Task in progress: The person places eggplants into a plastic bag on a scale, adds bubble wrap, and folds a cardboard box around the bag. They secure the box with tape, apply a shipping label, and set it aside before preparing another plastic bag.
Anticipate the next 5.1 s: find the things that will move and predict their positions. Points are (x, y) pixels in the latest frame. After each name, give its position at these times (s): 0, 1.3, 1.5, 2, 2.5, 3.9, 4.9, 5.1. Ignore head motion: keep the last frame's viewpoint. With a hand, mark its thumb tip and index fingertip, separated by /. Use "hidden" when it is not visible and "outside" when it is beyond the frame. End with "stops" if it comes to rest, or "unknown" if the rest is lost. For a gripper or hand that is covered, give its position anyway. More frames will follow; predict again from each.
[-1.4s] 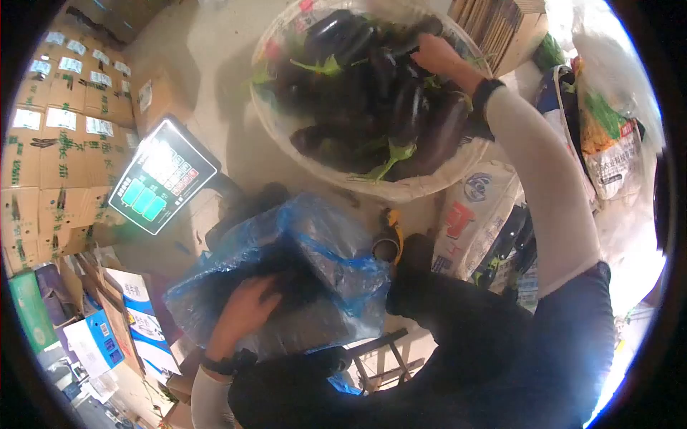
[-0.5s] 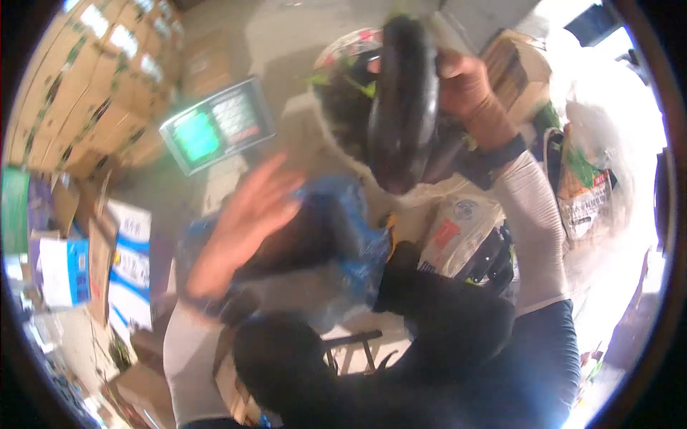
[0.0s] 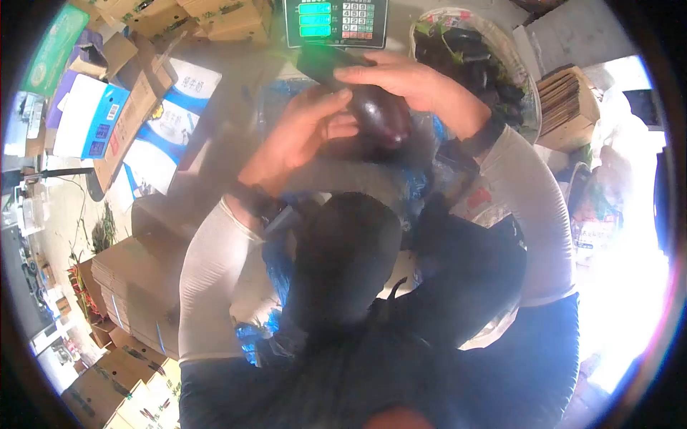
dark purple eggplant: (365, 102) (364, 128) (368, 140) (359, 131) (356, 129) (364, 133) hidden hidden
blue plastic bag: (360, 161) (349, 148) (345, 143) (348, 146) (352, 151) (359, 155) (350, 114) (334, 100)
small cardboard box: (354, 177) (341, 172) (337, 171) (338, 172) (336, 169) (341, 158) stops
left hand: (341, 89)/(352, 90) (261, 139)/(257, 127) (261, 138)/(259, 122) (265, 138)/(266, 121) (263, 140)/(266, 117) (294, 161)/(286, 146) (304, 93)/(313, 96) (338, 112)/(337, 109)
right hand: (340, 67)/(334, 71) (368, 132)/(363, 110) (373, 138)/(365, 115) (377, 132)/(364, 100) (364, 126)/(353, 108) (416, 164)/(417, 149) (397, 96)/(389, 97) (350, 113)/(348, 109)

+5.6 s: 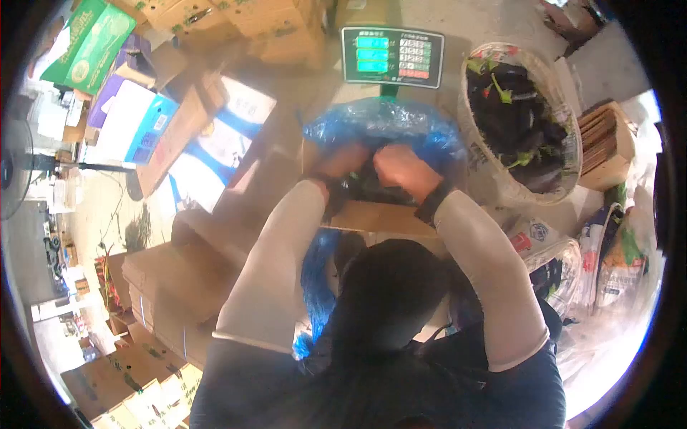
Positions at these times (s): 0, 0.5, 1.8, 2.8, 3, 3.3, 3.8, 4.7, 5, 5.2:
blue plastic bag: (381, 131) (414, 155) hidden hidden hidden hidden hidden (395, 171) (393, 173) (383, 172)
small cardboard box: (381, 198) (381, 198) (406, 168) (372, 142) (398, 149) (421, 158) (416, 162) (389, 180) (389, 188) (383, 181)
left hand: (374, 153)/(371, 147) (370, 152)/(370, 140) (376, 198)/(376, 183) (401, 202)/(399, 183) (407, 201)/(405, 181) (410, 203)/(407, 182) (394, 200)/(394, 179) (360, 198)/(360, 191) (385, 207)/(390, 191) (385, 210)/(382, 207)
right hand: (386, 174)/(388, 172) (459, 148)/(472, 126) (407, 195)/(406, 191) (328, 166)/(327, 164) (373, 170)/(368, 168) (409, 191)/(405, 187) (422, 195)/(421, 185) (404, 215)/(405, 207) (414, 203)/(415, 201) (405, 210)/(411, 210)

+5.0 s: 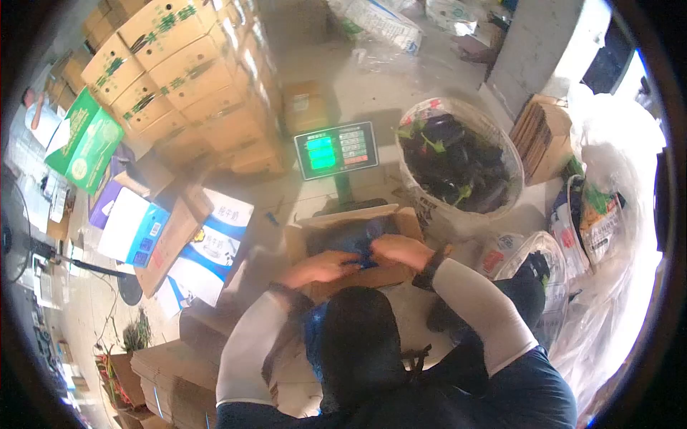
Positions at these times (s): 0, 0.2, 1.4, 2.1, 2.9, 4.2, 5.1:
left hand: (357, 267)/(359, 255) (361, 272)/(359, 272) (305, 268)/(304, 263) (300, 255)/(289, 254) (304, 262)/(302, 263) (353, 337)/(350, 336) (319, 355)/(318, 343)
right hand: (380, 259)/(381, 257) (378, 269)/(384, 268) (414, 242)/(415, 234) (413, 232)/(418, 237) (415, 231)/(417, 232) (445, 249)/(445, 230) (468, 261)/(464, 246)

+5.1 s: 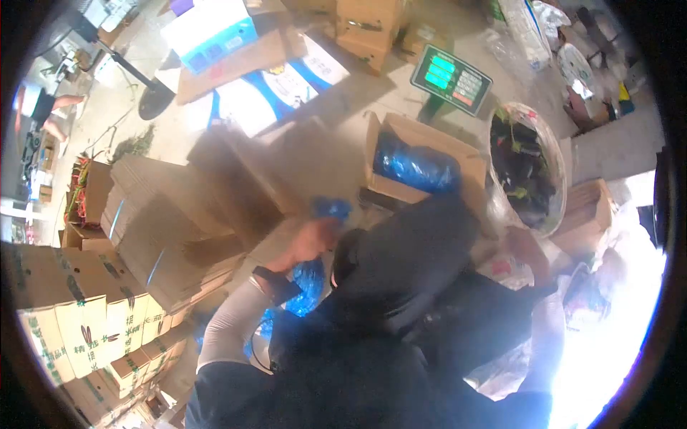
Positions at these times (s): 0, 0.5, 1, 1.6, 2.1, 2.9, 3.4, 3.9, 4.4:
bubble wrap sheet: hidden hidden hidden hidden hidden (408, 423) (470, 395) (483, 387) (536, 327)
left hand: (334, 240)/(339, 228) (352, 214)/(354, 208) (425, 184)/(429, 180) (526, 281)/(532, 273) (526, 305)/(528, 297) (523, 345)/(532, 335) (482, 394)/(486, 392) (503, 382)/(505, 372) (580, 288)/(576, 280)
right hand: (502, 242)/(504, 229) (544, 255)/(546, 242) (458, 381)/(469, 378) (425, 397)/(428, 400) (394, 415)/(396, 419) (400, 425)/(399, 426) (457, 419)/(473, 413) (483, 417)/(475, 416) (449, 413)/(443, 415)

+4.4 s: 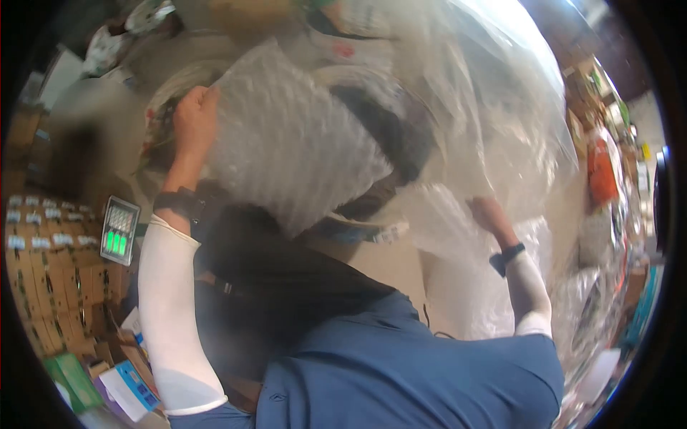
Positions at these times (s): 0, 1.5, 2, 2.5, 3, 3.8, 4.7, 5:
bubble wrap sheet: (295, 139) (156, 285) (160, 282) (169, 255) (180, 269) (180, 271) hidden hidden
left hand: (219, 91)/(217, 99) (162, 277)/(163, 268) (164, 314)/(153, 304) (181, 272)/(166, 249) (183, 264)/(168, 247) (181, 280)/(169, 270) (161, 280)/(158, 269) (169, 266)/(154, 259)
right hand: (468, 203)/(474, 206) (167, 277)/(155, 283) (180, 280)/(169, 285) (186, 279)/(185, 277) (162, 247)/(160, 245) (188, 271)/(179, 263) (177, 250)/(172, 243) (169, 239)/(162, 223)

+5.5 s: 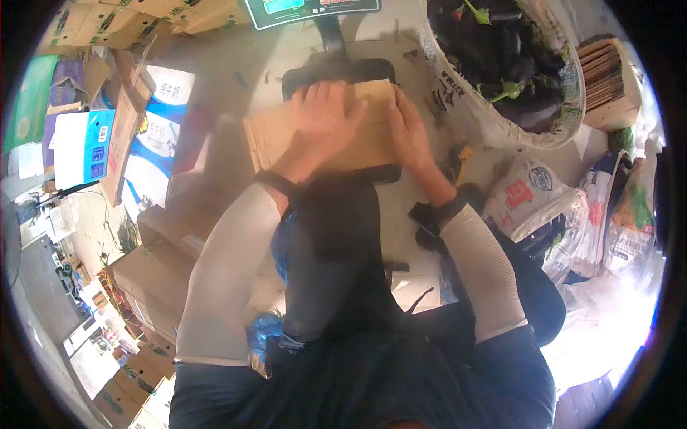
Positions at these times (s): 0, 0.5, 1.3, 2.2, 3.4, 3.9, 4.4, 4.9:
small cardboard box: (324, 131) (328, 130) (296, 139) (265, 150) (298, 145) (234, 167) (268, 149) (277, 146)
yellow tape dispenser: (458, 163) (450, 169) (345, 129) (347, 122) (322, 124) (327, 124) (317, 126) (334, 125)
left hand: (361, 105)/(343, 83) (349, 94)/(339, 87) (341, 103)/(334, 93) (272, 120)/(294, 131) (254, 141)/(263, 145) (204, 146)/(223, 111) (272, 170)/(249, 111) (270, 171)/(263, 124)
right hand: (393, 106)/(396, 89) (445, 180)/(455, 176) (368, 126)/(366, 89) (370, 129)/(368, 86) (370, 129)/(349, 91) (374, 132)/(352, 90) (370, 132)/(350, 91) (391, 125)/(370, 89)

